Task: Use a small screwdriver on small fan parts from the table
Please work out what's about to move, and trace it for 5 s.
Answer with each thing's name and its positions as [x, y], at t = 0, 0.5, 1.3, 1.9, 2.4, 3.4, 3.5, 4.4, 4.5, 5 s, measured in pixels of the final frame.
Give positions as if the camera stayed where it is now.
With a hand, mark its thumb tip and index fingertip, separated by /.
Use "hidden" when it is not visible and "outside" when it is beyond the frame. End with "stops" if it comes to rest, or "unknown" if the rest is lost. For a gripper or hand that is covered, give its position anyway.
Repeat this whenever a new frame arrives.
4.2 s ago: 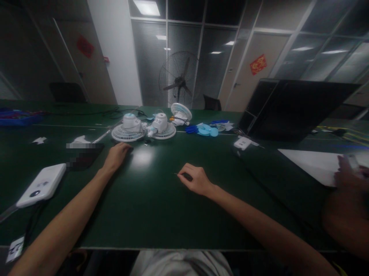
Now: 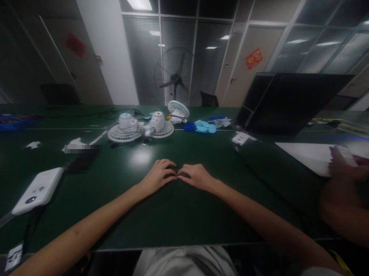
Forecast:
small round black fan part: [174, 170] [175, 172] [127, 152] [125, 152] [125, 152] [124, 153] [124, 153] [124, 153] [125, 153] [141, 156]
left hand: [176, 179]/[177, 176] [176, 178]/[176, 178] [130, 152]/[131, 151] [125, 150]/[122, 151] [127, 150]/[122, 139] [120, 152]/[121, 151] [120, 152]/[120, 150] [129, 154]/[125, 150] [130, 155]/[127, 150] [142, 158]/[143, 152]
right hand: [180, 178]/[179, 175] [180, 177]/[179, 175] [180, 176]/[179, 174] [181, 176]/[179, 174] [181, 176]/[179, 174] [181, 176]/[179, 173] [181, 176]/[178, 173] [181, 174]/[175, 160] stops

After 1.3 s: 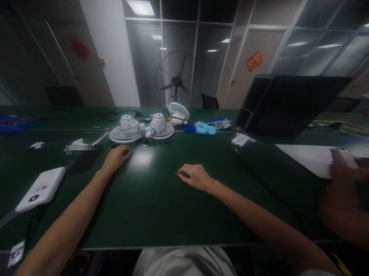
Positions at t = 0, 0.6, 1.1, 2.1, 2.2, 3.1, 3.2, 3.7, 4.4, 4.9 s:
small round black fan part: [127, 153] [125, 153] [125, 153] [125, 154] [124, 154] [125, 154] [126, 154] [141, 157] [169, 173] [170, 175]
left hand: [131, 153]/[132, 152] [126, 151]/[123, 151] [127, 151]/[123, 140] [121, 153]/[121, 152] [121, 153]/[121, 151] [130, 154]/[126, 151] [131, 156]/[127, 150] [142, 159]/[143, 153] [170, 177]/[172, 173] [171, 178]/[173, 175]
right hand: [180, 176]/[178, 174] [180, 176]/[179, 174] [180, 176]/[178, 174] [180, 177]/[178, 174] [180, 177]/[178, 174] [180, 175]/[175, 161] [180, 173]/[176, 160] [180, 173]/[176, 161] [183, 177]/[183, 176] [183, 178]/[183, 178]

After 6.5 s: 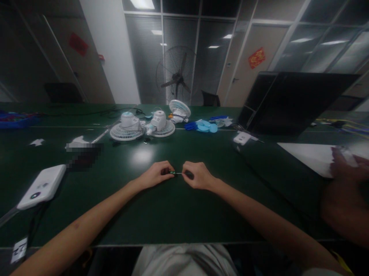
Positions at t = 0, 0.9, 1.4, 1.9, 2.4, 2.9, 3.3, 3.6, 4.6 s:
small round black fan part: [172, 173] [174, 176] [177, 182] [151, 157] [139, 152] stops
left hand: [174, 176]/[174, 175] [175, 177]/[174, 176] [176, 185]/[177, 181] [153, 159]/[153, 157] [132, 151]/[134, 148] [131, 151]/[130, 152] [135, 149]/[133, 149] [141, 151]/[140, 150] [140, 149]/[139, 149]

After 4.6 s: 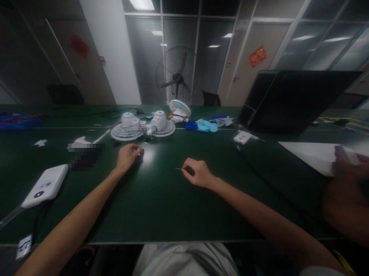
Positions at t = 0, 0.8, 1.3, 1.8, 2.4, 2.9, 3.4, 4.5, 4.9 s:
left hand: [140, 149]/[140, 149] [137, 155]/[139, 151] [139, 152]/[138, 150] [142, 151]/[141, 149] [141, 151]/[140, 149] [142, 152]/[142, 150] [142, 151]/[140, 150] [146, 155]/[143, 158] [150, 154]/[150, 156]

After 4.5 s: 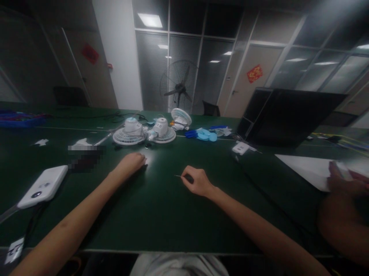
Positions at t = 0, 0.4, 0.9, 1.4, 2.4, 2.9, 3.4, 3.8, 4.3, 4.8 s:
small round black fan part: [145, 162] [147, 159] [157, 163] [171, 176] [165, 169] [138, 155] stops
left hand: [147, 160]/[143, 163] [150, 160]/[150, 161] [158, 165]/[161, 163] [170, 179]/[174, 173] [162, 170]/[166, 168] [136, 158]/[135, 154] [137, 152]/[136, 153] [138, 151]/[138, 152] [140, 159]/[138, 160] [139, 153]/[137, 154]

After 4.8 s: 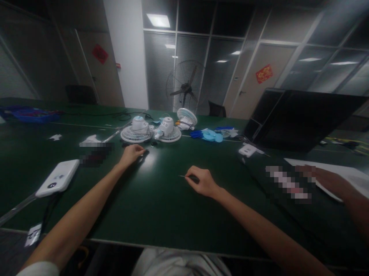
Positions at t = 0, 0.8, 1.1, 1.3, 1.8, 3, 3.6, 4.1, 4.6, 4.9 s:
small black-handled screwdriver: [191, 177] [190, 177] [190, 177] [190, 177] [191, 177] [195, 171] [220, 186] [274, 221] [277, 218] [279, 219]
small round black fan part: [145, 153] [155, 157] [176, 174] [176, 174] [177, 176] [178, 174] [154, 162] [138, 154] stops
left hand: [146, 151]/[143, 152] [155, 158]/[154, 156] [175, 175]/[176, 174] [175, 176]/[176, 175] [176, 177]/[177, 176] [181, 174]/[177, 177] [170, 169]/[174, 166] [137, 155]/[140, 152] [133, 155]/[135, 155] [132, 152]/[130, 152]
right hand: [188, 179]/[187, 178] [187, 178]/[186, 178] [187, 179]/[187, 178] [188, 179]/[187, 178] [188, 179]/[188, 179] [192, 170]/[192, 171] [216, 186]/[214, 186] [263, 218]/[263, 216] [268, 213]/[270, 213] [271, 213]/[272, 213]

